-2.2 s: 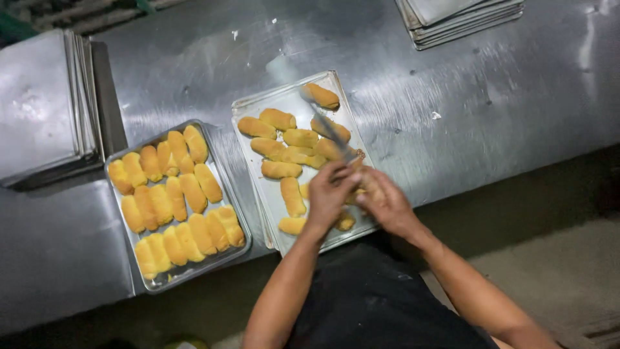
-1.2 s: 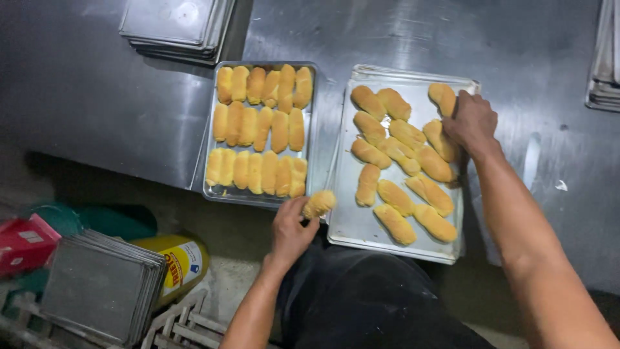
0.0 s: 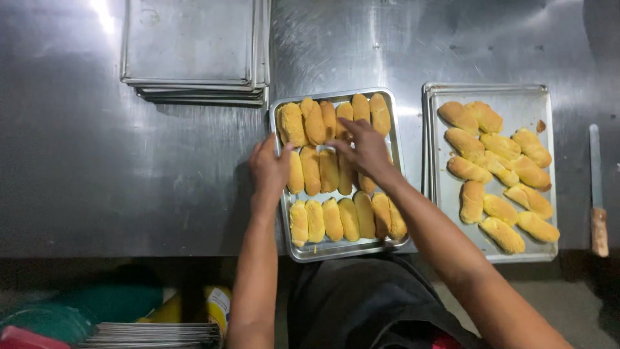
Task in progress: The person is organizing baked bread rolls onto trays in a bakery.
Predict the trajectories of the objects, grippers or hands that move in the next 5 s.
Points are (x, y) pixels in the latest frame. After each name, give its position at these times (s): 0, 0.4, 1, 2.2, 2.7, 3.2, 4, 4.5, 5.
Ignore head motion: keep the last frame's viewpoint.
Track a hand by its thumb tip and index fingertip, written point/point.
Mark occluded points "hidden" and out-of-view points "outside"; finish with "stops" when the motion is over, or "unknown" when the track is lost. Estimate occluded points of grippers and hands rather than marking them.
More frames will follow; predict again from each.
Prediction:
golden bread roll: (464, 142) (464, 142) (464, 142) (327, 130) stops
golden bread roll: (532, 146) (532, 146) (512, 143) (346, 128) stops
golden bread roll: (458, 116) (458, 116) (458, 116) (458, 116) (458, 116) (458, 116) (335, 172) (284, 177) (296, 186)
golden bread roll: (485, 116) (485, 116) (485, 116) (485, 116) (485, 116) (467, 109) (392, 146) (363, 131) (363, 131)
left hand: (289, 148)/(275, 137) (286, 171)/(275, 185) (413, 161)/(417, 144) (341, 149)/(332, 121) (284, 195)/(270, 205) (313, 196)/(298, 191) (345, 176)/(325, 164) (293, 182)/(278, 172) (402, 172)/(396, 156)
right hand: (333, 143)/(345, 117) (378, 188)/(399, 179) (524, 155)/(529, 144) (354, 141)/(365, 121) (388, 150)/(399, 140) (452, 126)/(454, 103) (396, 156)/(399, 131) (392, 142)/(403, 120) (519, 165)/(529, 150)

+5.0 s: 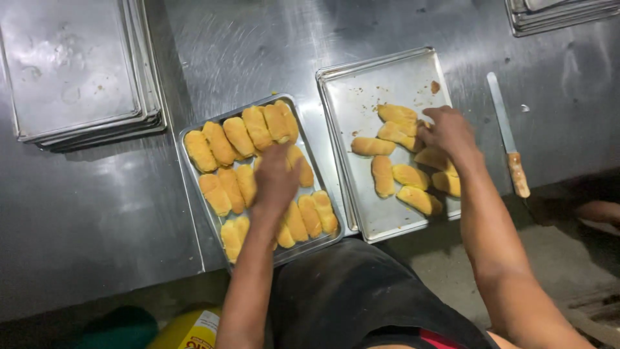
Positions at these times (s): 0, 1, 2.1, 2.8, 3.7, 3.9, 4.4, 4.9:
golden bread roll: (373, 146) (246, 195) (240, 194) stops
golden bread roll: (397, 115) (305, 162) (259, 184) stops
golden bread roll: (400, 136) (400, 136) (400, 136) (346, 171) (281, 182) stops
golden bread roll: (429, 133) (429, 133) (432, 137) (425, 137) (300, 172) stops
golden bread roll: (383, 175) (383, 175) (383, 175) (383, 175) (383, 175) (392, 191) (355, 201) (244, 246)
golden bread roll: (435, 160) (435, 160) (435, 160) hidden (440, 165) (439, 164) (454, 141) (271, 236)
left hand: (300, 162)/(292, 148) (263, 206)/(242, 198) (383, 158)/(389, 142) (360, 186)/(343, 171) (358, 199)/(353, 181) (395, 186)/(404, 172) (361, 217)/(352, 200) (247, 267)/(220, 259)
right hand: (421, 126)/(428, 109) (309, 169)/(318, 145) (446, 148)/(448, 134) (423, 152)/(439, 127) (439, 163)/(446, 149) (453, 174)/(456, 163) (449, 155)/(465, 139) (269, 250)/(277, 226)

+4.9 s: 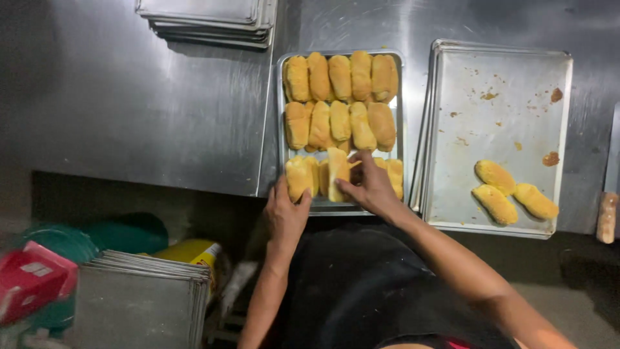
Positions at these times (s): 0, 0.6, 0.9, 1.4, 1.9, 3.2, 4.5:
golden bread roll: (298, 178) (306, 169) (311, 175) stops
golden bread roll: (495, 176) (495, 176) (495, 176) (525, 183) (372, 183) (343, 170) (343, 170)
golden bread roll: (536, 201) (536, 201) (536, 201) (554, 212) (468, 176) (366, 173) (366, 173)
golden bread roll: (495, 204) (495, 204) (495, 204) (495, 204) (495, 204) (425, 178) hidden
left hand: (310, 190)/(288, 173) (322, 181)/(311, 162) (437, 184)/(439, 166) (541, 199)/(544, 189) (387, 198)/(368, 175) (365, 205)/(358, 186) outside
right hand: (339, 181)/(352, 162) (425, 189)/(434, 179) (539, 228)/(556, 218) (560, 229)/(580, 220) (458, 195)/(487, 169) (420, 194)/(445, 172) (491, 313)/(486, 292)

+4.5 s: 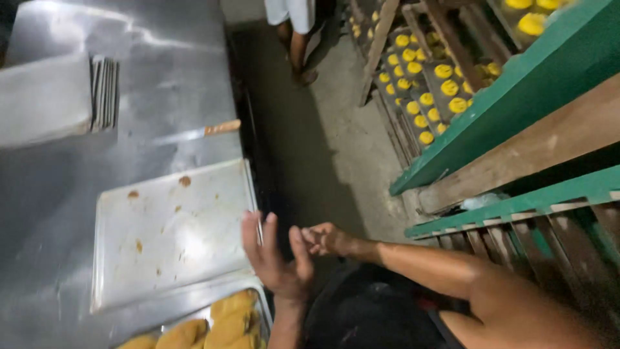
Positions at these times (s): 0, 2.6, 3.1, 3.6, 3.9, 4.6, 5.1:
baking tray with rolls: hidden hidden hidden (276, 104) (207, 182) (194, 254) (194, 254)
golden bread roll: hidden hidden hidden (273, 121) (207, 228) (227, 266) (219, 273)
golden bread roll: hidden hidden hidden hidden (229, 194) (227, 235) (219, 242)
golden bread roll: hidden hidden hidden hidden (165, 131) (145, 234) (145, 234)
golden bread roll: hidden hidden hidden hidden (119, 188) (139, 294) (139, 294)
golden bread roll: hidden hidden hidden hidden (139, 162) (139, 270) (139, 270)
golden bread roll: hidden hidden hidden hidden (183, 139) (166, 230) (166, 230)
golden bread roll: hidden hidden hidden hidden (162, 163) (162, 258) (162, 258)
golden bread roll: hidden hidden hidden hidden (208, 144) (188, 225) (188, 225)
left hand: (301, 226)/(275, 208) (303, 252)/(286, 254) (274, 283)/(257, 274) (224, 289)/(223, 275) (207, 295)/(217, 274) (257, 287)/(250, 304) (228, 261)/(223, 263)

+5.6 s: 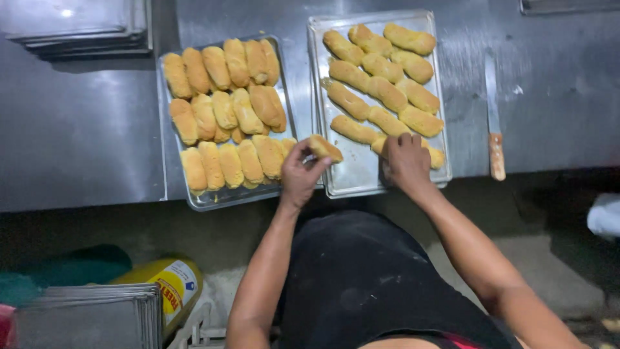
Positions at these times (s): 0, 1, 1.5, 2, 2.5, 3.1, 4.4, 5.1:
golden bread roll: (325, 149) (194, 179) (170, 67) (172, 77) (177, 83) stops
golden bread roll: (387, 148) (294, 155) (284, 164) stops
golden bread roll: (410, 39) (410, 39) (410, 39) (410, 39) (390, 45) (453, 33) (215, 72) (215, 72)
golden bread roll: (343, 47) (343, 47) (343, 47) (343, 47) (335, 55) (331, 40) (192, 80) (194, 80)
golden bread roll: (371, 41) (371, 41) (371, 41) (371, 41) (371, 41) (371, 41) (371, 41) (371, 57)
left hand: (331, 163)/(322, 144) (172, 186)/(172, 172) (173, 77)/(146, 61) (195, 79)/(172, 65) (339, 64)/(342, 56) (344, 48)/(345, 39) (190, 95)/(173, 76) (367, 53)/(377, 46)
right hand: (387, 162)/(392, 145) (284, 165)/(292, 145) (306, 154)/(316, 136) (404, 81)/(414, 71) (401, 54)/(404, 32) (447, 38)/(462, 26) (275, 67)/(281, 49) (408, 72)/(409, 58)

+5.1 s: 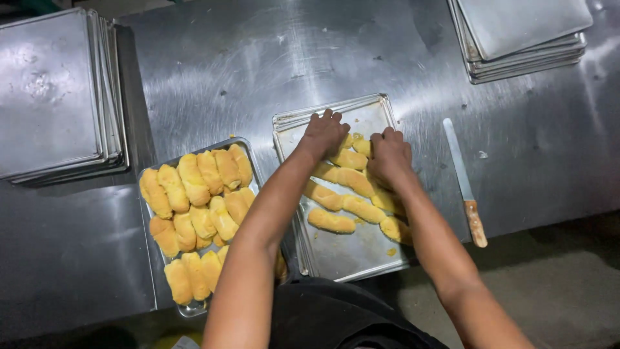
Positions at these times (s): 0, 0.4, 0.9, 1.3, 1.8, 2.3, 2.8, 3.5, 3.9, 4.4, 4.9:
golden bread roll: (339, 139) (323, 127) (193, 224) (163, 225) (163, 236) stops
golden bread roll: (373, 148) (403, 134) (227, 160) (216, 172) stops
golden bread roll: (350, 159) (350, 159) (350, 159) (350, 159) (350, 159) (348, 155) (338, 147) (175, 236) (183, 223) (188, 229) (188, 229)
golden bread roll: (380, 172) (380, 172) (380, 172) (380, 172) (380, 172) (378, 171) (376, 166) (214, 223) (205, 221) (210, 226) (210, 226)
left hand: (334, 143)/(342, 134) (320, 143)/(317, 126) (195, 245)/(169, 231) (160, 246)/(136, 232) (211, 213)/(196, 198) (357, 162)/(363, 155) (332, 163)/(335, 144) (162, 260)/(133, 244) (169, 261)/(146, 241) (271, 227)/(268, 209) (330, 184)/(337, 176)
right hand: (374, 160)/(373, 146) (392, 145)/(404, 132) (219, 176)/(233, 155) (252, 174)/(263, 154) (380, 171)/(389, 159) (384, 188)/(384, 172) (384, 176)/(387, 166) (197, 244)/(206, 221) (187, 244)/(187, 223) (354, 199)/(361, 184) (356, 199)/(360, 184)

